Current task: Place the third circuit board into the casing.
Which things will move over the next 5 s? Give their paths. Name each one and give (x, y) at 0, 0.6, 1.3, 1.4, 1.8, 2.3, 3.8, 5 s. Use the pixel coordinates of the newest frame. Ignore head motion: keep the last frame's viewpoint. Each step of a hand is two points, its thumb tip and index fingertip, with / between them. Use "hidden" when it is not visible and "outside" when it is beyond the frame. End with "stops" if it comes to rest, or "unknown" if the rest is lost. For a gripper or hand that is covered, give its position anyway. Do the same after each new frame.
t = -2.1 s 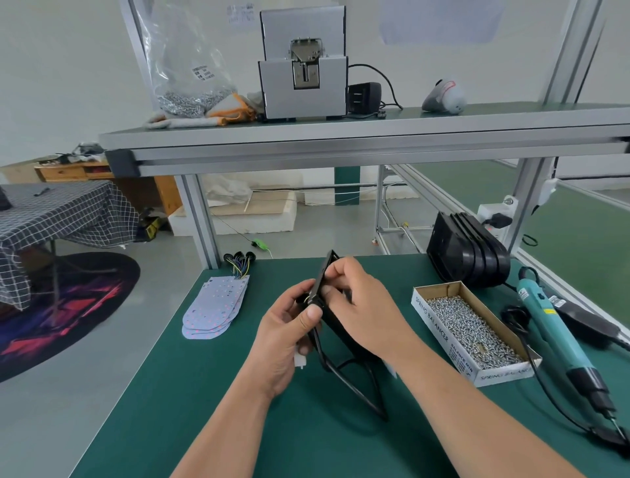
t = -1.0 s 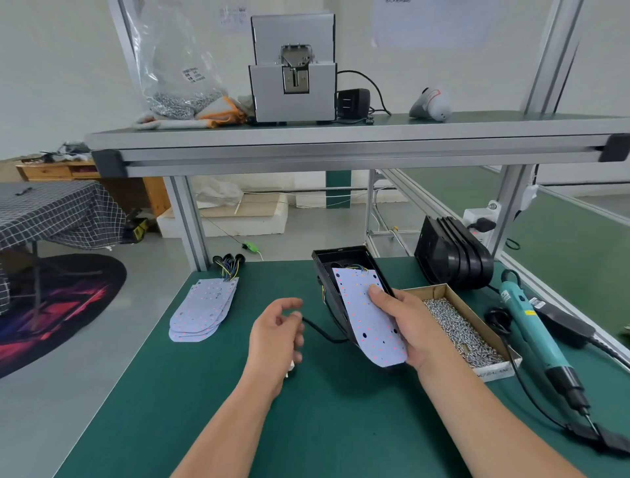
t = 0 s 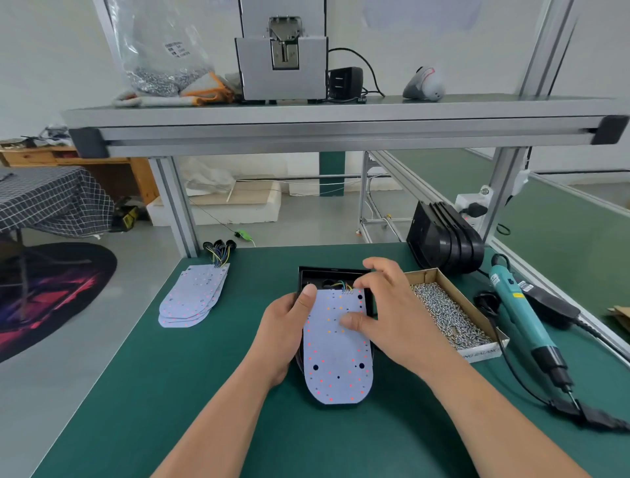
black plastic casing: (336, 330) (337, 328) (338, 332) (335, 333) (338, 338) (338, 338) (341, 342) (344, 338)
white LED circuit board with cable: (338, 345) (337, 323) (338, 333) (335, 334) (339, 340) (338, 340) (340, 344) (343, 340)
left hand: (313, 282)/(313, 316) (329, 294)/(328, 308) (324, 302)/(330, 303) (323, 302)/(328, 303) (329, 307)/(333, 305) (329, 308)/(333, 306) (280, 284)/(308, 302) (321, 318)/(315, 287)
right hand: (341, 317)/(356, 287) (346, 298)/(364, 274) (356, 304)/(338, 284) (351, 310)/(334, 294) (349, 306)/(334, 305) (356, 308)/(359, 330) (346, 306)/(345, 292) (345, 312)/(356, 306)

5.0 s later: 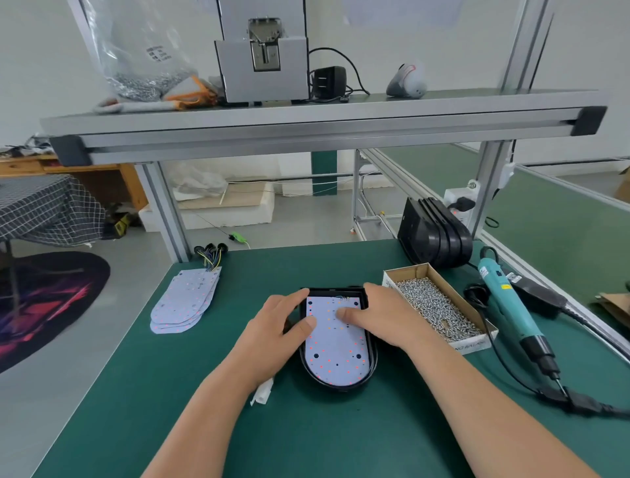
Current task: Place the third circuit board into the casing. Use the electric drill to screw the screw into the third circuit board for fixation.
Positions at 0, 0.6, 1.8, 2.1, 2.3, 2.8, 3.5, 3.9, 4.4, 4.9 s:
black plastic casing: (338, 337) (347, 345) (365, 356) stops
white LED circuit board with cable: (337, 339) (347, 348) (372, 364) stops
teal electric screwdriver: (515, 311) (515, 306) (524, 285) (526, 286) (526, 286) (526, 286) (526, 286) (524, 286) (507, 283) (453, 258)
left hand: (312, 317)/(306, 287) (317, 329)/(312, 308) (433, 317)/(433, 324) (442, 326)/(436, 332) (432, 324)/(435, 334) (439, 317)/(441, 326) (448, 313)/(448, 319) (445, 310)/(451, 314) (374, 287)/(381, 286) (350, 299)/(354, 301)
right hand: (337, 311)/(348, 304) (478, 289)/(484, 287) (514, 274)/(501, 275) (516, 276)/(502, 276) (515, 275)/(502, 275) (513, 276)/(501, 275) (512, 276)/(500, 275) (511, 277)/(499, 275) (490, 276)/(480, 274) (427, 249)/(430, 248)

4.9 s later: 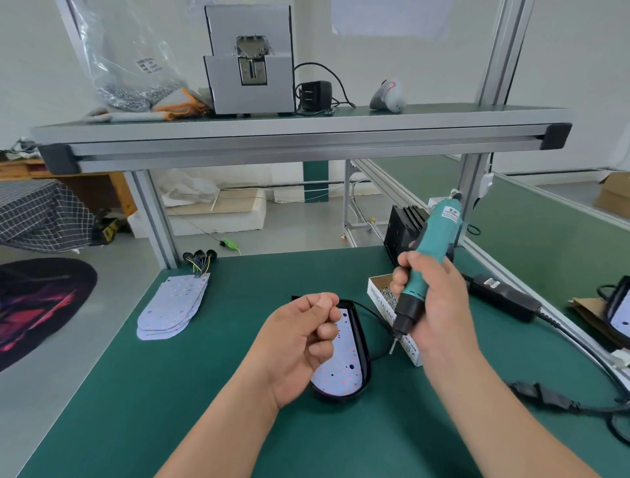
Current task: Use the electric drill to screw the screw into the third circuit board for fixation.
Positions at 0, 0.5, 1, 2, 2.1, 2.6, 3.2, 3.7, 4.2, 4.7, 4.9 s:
black plastic casing: (340, 353) (340, 353) (340, 353) (340, 353) (340, 353) (340, 353) (340, 353) (331, 349) (329, 349) stops
white LED circuit board with cable: (340, 357) (340, 357) (340, 357) (340, 357) (340, 357) (340, 357) (340, 357) (330, 350) (327, 352) (321, 352) (321, 352)
teal electric screwdriver: (428, 263) (430, 275) (447, 274) (438, 282) (438, 282) (434, 281) (430, 292) (416, 293) (398, 294) (375, 293) (374, 293)
small silver screw: hidden hidden (349, 339) (356, 346) (355, 347) (353, 344) (352, 341) (346, 358) (334, 373) stops
left hand: (333, 304)/(337, 306) (337, 331)/(346, 323) (342, 344)/(347, 339) (352, 351)/(358, 343) (353, 351)/(359, 343) (350, 348)/(353, 339) (338, 338)/(350, 333) (306, 321)/(284, 342) (309, 346)/(287, 345) stops
right hand: (406, 255)/(409, 254) (413, 254)/(409, 250) (438, 250)/(430, 252) (430, 255)/(420, 260) (430, 255)/(420, 261) (426, 255)/(416, 261) (430, 261)/(416, 270) (397, 269)/(401, 281) (371, 281)/(378, 285) (338, 298)/(344, 294) (336, 300)/(343, 296)

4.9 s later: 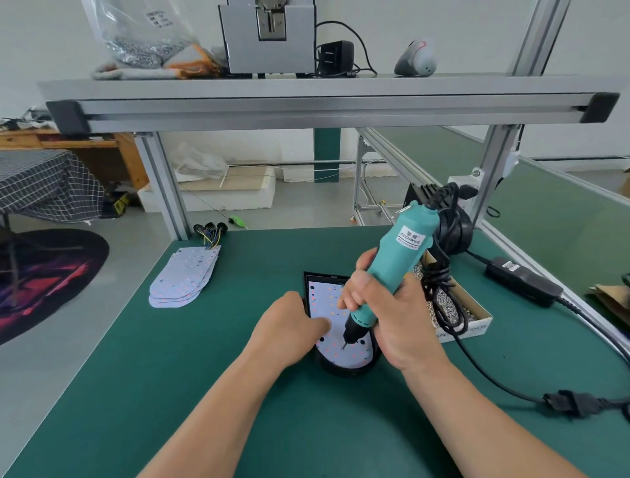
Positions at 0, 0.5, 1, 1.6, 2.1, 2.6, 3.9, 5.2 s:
white LED circuit board with cable: (336, 324) (338, 323) (350, 326) (350, 326) (350, 326) (350, 326) (350, 326) (344, 332)
teal electric screwdriver: (393, 268) (418, 258) (430, 266) (460, 258) (465, 258) (462, 255) (454, 261) (462, 257)
small silver screw: hidden hidden hidden hidden hidden (359, 311) (354, 301) (370, 295)
left hand: (321, 321)/(300, 318) (330, 307)/(299, 318) (281, 287)/(285, 278) (333, 300)/(347, 296) (349, 307)/(353, 311) (353, 316)/(357, 310) (347, 306)/(350, 298) (327, 322)/(319, 320)
right hand: (353, 274)/(359, 269) (377, 257)/(375, 245) (413, 246)/(411, 248) (448, 236)/(446, 237) (454, 232)/(449, 234) (449, 231)/(446, 231) (459, 234)/(440, 240) (448, 234)/(450, 241)

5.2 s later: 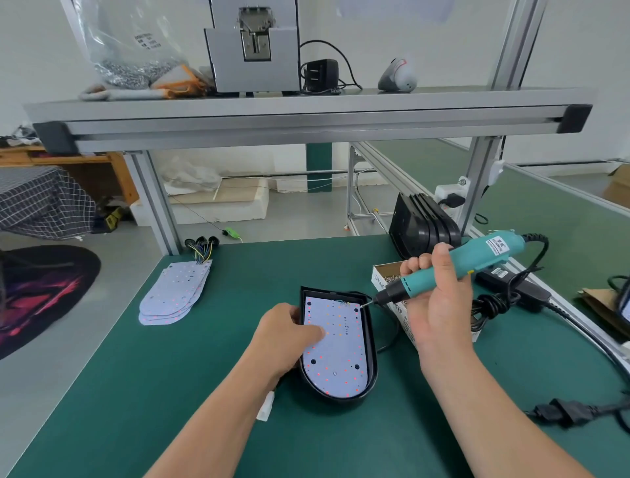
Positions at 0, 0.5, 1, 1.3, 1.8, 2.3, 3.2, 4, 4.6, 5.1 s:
teal electric screwdriver: (450, 266) (438, 263) (419, 255) (409, 253) (416, 255) (433, 265) (443, 262) (444, 263) (437, 262) (437, 265)
small silver screw: (361, 306) (358, 316) (355, 319) (354, 320) (353, 319) hidden hidden hidden hidden hidden
left hand: (319, 335)/(312, 333) (318, 333)/(311, 324) (315, 336)/(306, 331) (314, 337)/(308, 325) (314, 338)/(303, 328) (262, 303)/(276, 287) (340, 317)/(341, 307) (344, 316)/(344, 312) (342, 316)/(342, 311) (337, 322)/(320, 270)
right hand: (435, 244)/(438, 250) (417, 249)/(423, 252) (389, 250)/(394, 247) (376, 249)/(382, 253) (385, 251)/(388, 242) (415, 249)/(413, 245) (430, 240)/(426, 238) (429, 243)/(425, 240) (419, 244)/(417, 242) (426, 244)/(420, 245)

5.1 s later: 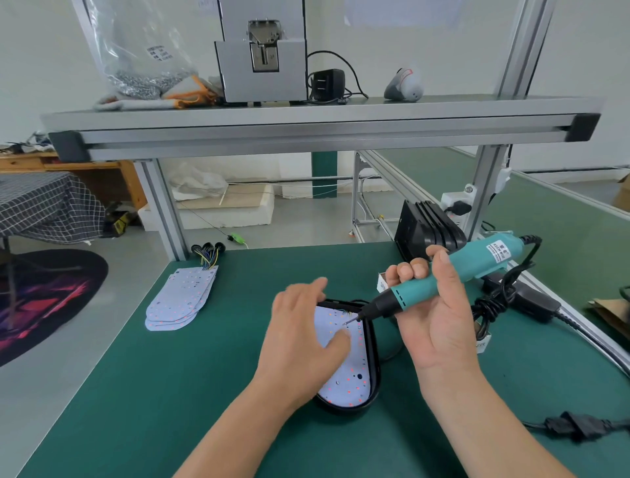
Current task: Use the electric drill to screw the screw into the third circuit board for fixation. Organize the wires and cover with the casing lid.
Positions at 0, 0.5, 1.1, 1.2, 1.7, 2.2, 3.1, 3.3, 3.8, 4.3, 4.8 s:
black plastic casing: (346, 357) (353, 367) (358, 368) (359, 368) (358, 369) (358, 370) (356, 363) (354, 358) (349, 341) (347, 331) (344, 328)
white LED circuit board with cable: (346, 361) (351, 369) (355, 370) (355, 370) (354, 372) (354, 373) (353, 365) (352, 361) (349, 343) (349, 333) (343, 325)
teal electric screwdriver: (444, 274) (430, 273) (405, 271) (404, 271) (380, 261) (356, 262) (461, 279) (505, 309) (515, 321) (522, 333) (522, 333)
small silver screw: (345, 323) (345, 322) (329, 329) (329, 329) (325, 331) (323, 333) hidden hidden hidden hidden hidden
left hand: (342, 331)/(325, 278) (324, 348)/(319, 344) (327, 347)/(321, 342) (327, 347)/(322, 342) (325, 347)/(320, 342) (324, 349)/(317, 345) (326, 345)/(324, 347) (323, 343)/(315, 343) (322, 329)/(321, 334) (324, 319)/(320, 313) (289, 291)/(319, 300)
right hand: (432, 253)/(426, 253) (411, 253)/(414, 255) (385, 256)/(391, 257) (384, 257)/(390, 257) (350, 259)/(356, 253) (327, 270)/(336, 266) (444, 254)/(442, 261) (482, 292)/(480, 290) (494, 320)/(504, 311) (372, 331)/(376, 308) (383, 337)/(370, 314)

